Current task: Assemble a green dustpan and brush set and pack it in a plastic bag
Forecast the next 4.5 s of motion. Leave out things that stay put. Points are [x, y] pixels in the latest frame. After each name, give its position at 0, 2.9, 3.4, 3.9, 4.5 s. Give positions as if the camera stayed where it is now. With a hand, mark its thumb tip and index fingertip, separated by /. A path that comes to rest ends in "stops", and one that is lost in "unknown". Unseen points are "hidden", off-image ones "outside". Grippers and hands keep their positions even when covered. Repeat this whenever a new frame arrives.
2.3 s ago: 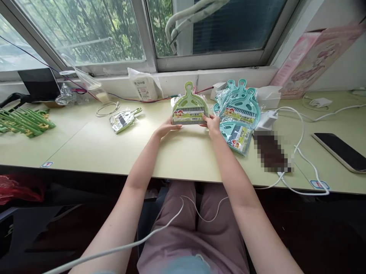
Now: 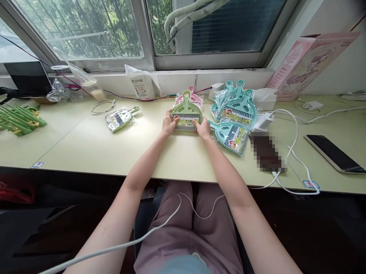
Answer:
green dustpan and brush set in plastic bag: [186, 114] [123, 118] stops
teal dustpan and brush set in plastic bag: [230, 137] [237, 135] [189, 113] [191, 122] [183, 112]
left hand: [177, 118]/[173, 109] [223, 129]/[219, 126] [175, 116]/[172, 118] [175, 112]/[173, 116] [176, 117]/[177, 116]

